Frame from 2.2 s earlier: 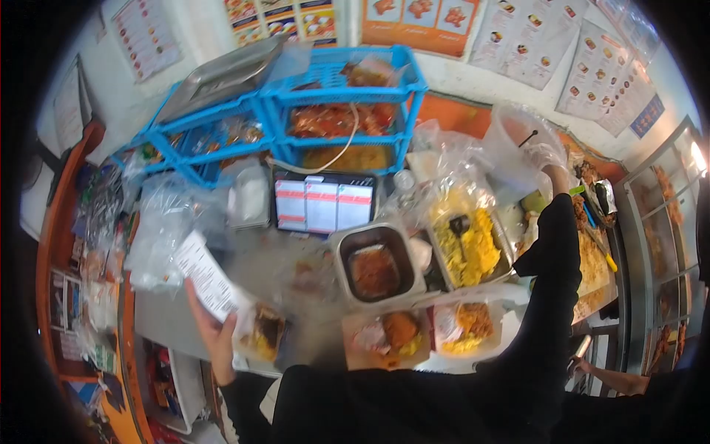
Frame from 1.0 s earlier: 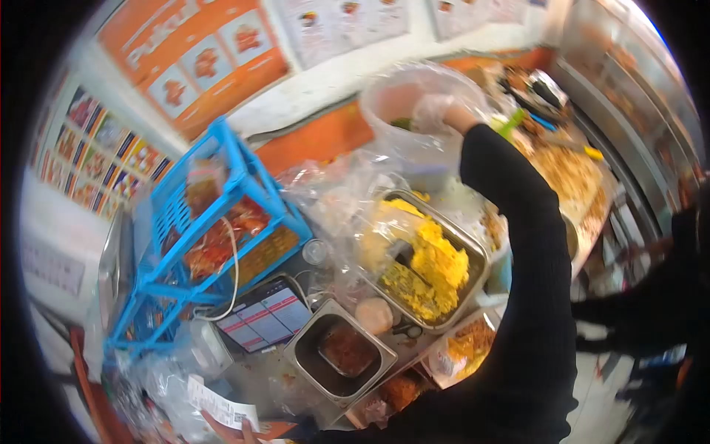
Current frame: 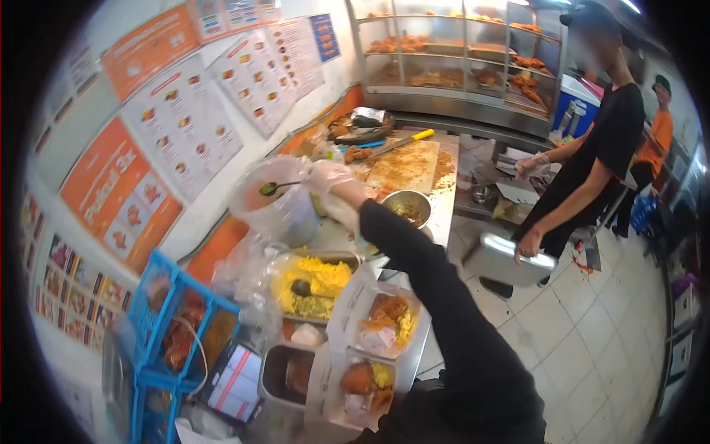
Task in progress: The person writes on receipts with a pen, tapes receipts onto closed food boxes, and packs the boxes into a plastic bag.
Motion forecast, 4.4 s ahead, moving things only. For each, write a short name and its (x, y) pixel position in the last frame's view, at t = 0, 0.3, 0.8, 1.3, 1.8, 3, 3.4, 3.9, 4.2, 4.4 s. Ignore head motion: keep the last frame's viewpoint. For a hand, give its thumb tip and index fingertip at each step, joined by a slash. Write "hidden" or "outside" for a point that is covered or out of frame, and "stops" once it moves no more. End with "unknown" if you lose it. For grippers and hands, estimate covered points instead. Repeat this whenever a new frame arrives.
long white paper receipt: (200, 435) outside outside outside outside (167, 377) (189, 390) outside outside outside
black long-handled spoon: (282, 185) (279, 303) outside outside outside (279, 188) (288, 188) stops
right hand: (305, 178)/(311, 177) (325, 296)/(328, 291) outside outside outside (284, 179)/(288, 177) (306, 179)/(311, 176) stops

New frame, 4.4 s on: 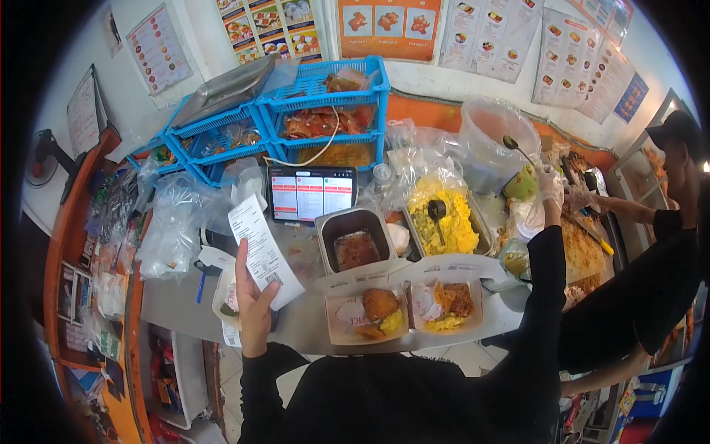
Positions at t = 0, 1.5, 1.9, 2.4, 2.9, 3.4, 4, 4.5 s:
long white paper receipt: (264, 251) (306, 224) (354, 169) (384, 181) (330, 302) (314, 345) (349, 275) (294, 333)
black long-handled spoon: (521, 153) (508, 137) (513, 144) (524, 147) (501, 281) (438, 336) (513, 145) hidden
left hand: (278, 289)/(246, 240) (323, 272)/(285, 222) (357, 224)/(313, 185) (376, 233)/(334, 192) (336, 324)/(301, 275) (326, 358)/(302, 313) (374, 303)/(333, 262) (318, 346)/(287, 332)
right hand: (535, 166)/(539, 167) (530, 135)/(533, 139) (521, 144)/(522, 145) (546, 164)/(544, 163) (535, 298)/(531, 297) (469, 358)/(468, 350) (535, 140)/(542, 133) (395, 331)/(385, 318)

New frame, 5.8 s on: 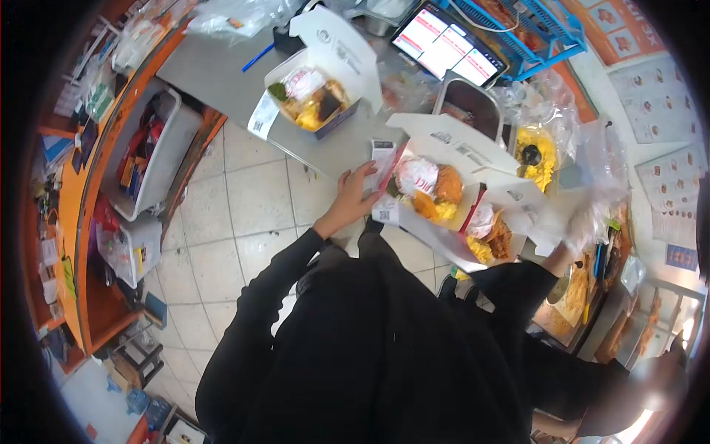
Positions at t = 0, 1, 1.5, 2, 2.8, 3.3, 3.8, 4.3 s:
white receipt with black header: (264, 114) (264, 114) (264, 114) (264, 114) (267, 113) (246, 85) (240, 81) (234, 90)
left hand: (379, 198)/(374, 164) (570, 154)/(576, 149) (553, 136)/(554, 122) (451, 93)/(455, 88) (269, 122)/(270, 95) (239, 105)/(246, 83) (228, 94)/(241, 79) (226, 98)/(242, 80)
right hand: (596, 199)/(596, 189) (597, 177)/(568, 156) (616, 195)/(597, 170) (585, 212)/(586, 206) (591, 165)/(594, 164) (596, 157)/(595, 160) (552, 76)/(555, 83) (267, 52)/(281, 44)

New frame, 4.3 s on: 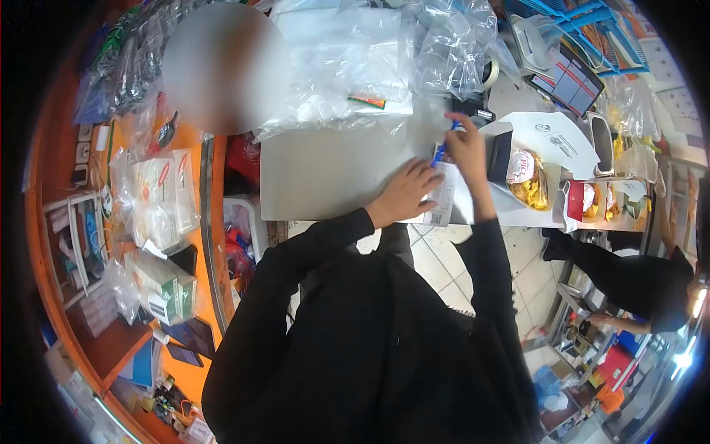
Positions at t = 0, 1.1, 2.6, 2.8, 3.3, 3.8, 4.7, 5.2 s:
white receipt with black header: (442, 194) (437, 166) (439, 152) stops
orange Mang Katsu food box: (524, 170) (524, 170) (502, 172) (509, 174) (518, 175) (516, 175) (506, 178) (497, 173)
blue pen: (445, 144) (469, 198) (423, 130) stops
left hand: (435, 206)/(441, 178) (433, 191)/(426, 142) (505, 127)/(504, 123) (518, 126)/(492, 126) (508, 112)/(514, 105) (508, 121)/(508, 94) (486, 204)/(498, 175) (488, 207)/(503, 190)
right hand: (449, 135)/(450, 115) (464, 173)/(456, 189) (548, 145)/(539, 136) (553, 143)/(551, 140) (562, 135)/(560, 129) (553, 146)/(554, 127) (530, 216)/(541, 190) (514, 213)/(522, 192)

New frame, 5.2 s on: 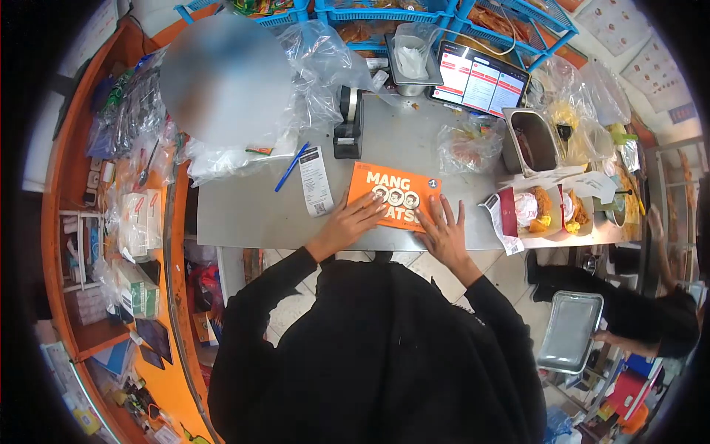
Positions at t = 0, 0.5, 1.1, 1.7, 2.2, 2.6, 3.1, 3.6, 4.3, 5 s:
white receipt with black header: (315, 181) (315, 181) (315, 181) (315, 181) (315, 181) (321, 182) (281, 226) (290, 212) (285, 210) (291, 211)
orange Mang Katsu food box: (394, 198) (436, 183) (426, 182) (433, 184) (435, 185) (428, 183) (301, 208) (274, 207) (276, 206) (283, 203)
left hand: (373, 231)/(385, 211) (423, 215)/(432, 200) (423, 212)/(428, 199) (423, 212)/(422, 201) (409, 208)/(409, 195) (325, 189)/(307, 167) (295, 244)/(260, 192) (302, 237)/(283, 190) (292, 231)/(280, 197) (294, 233)/(289, 201)
right hand: (415, 236)/(414, 211) (370, 148)/(376, 145) (354, 155)/(350, 174) (441, 204)/(433, 217) (441, 221)/(449, 230) (438, 194)/(443, 166) (325, 220)/(333, 200) (368, 120)/(362, 133) (360, 150)/(360, 163) (286, 175)/(279, 156)

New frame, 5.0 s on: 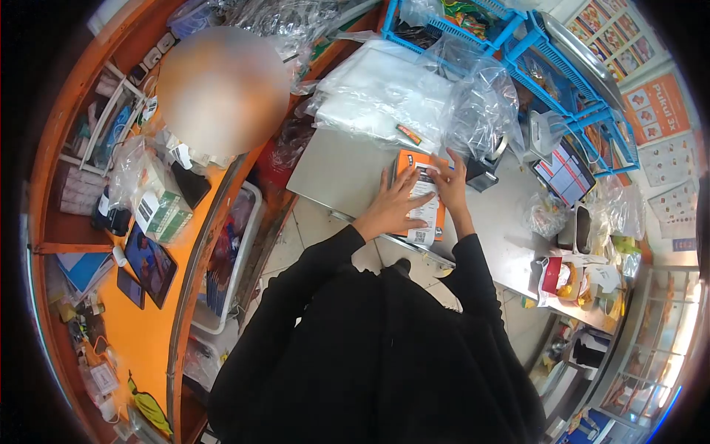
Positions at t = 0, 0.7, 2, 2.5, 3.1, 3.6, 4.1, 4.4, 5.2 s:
long white paper receipt: (541, 283) (541, 283) (541, 283) (541, 283) (541, 283) (541, 283) (541, 283) (543, 286) (489, 234)
white receipt with black header: (423, 205) (425, 202) (427, 203) (429, 206) (432, 215) (436, 212) (447, 198) (452, 195) (452, 195)
orange Mang Katsu food box: (419, 195) (420, 196) (421, 197) (422, 197) (425, 207) (428, 209) (426, 194) (411, 189) (411, 189)
left hand: (424, 227)/(431, 197) (425, 229)/(430, 202) (419, 236)/(388, 234) (416, 244)/(411, 243) (414, 230)/(397, 209) (415, 226)/(395, 209) (423, 218)/(400, 203) (447, 226)/(431, 209) (473, 216)/(447, 188)
right hand: (429, 172)/(435, 153) (467, 159)/(480, 152) (461, 228)/(452, 239) (422, 243)/(415, 259) (415, 253)/(406, 258) (417, 254)/(416, 262) (460, 228)/(471, 232) (533, 271)/(543, 261) (447, 186)/(444, 171)

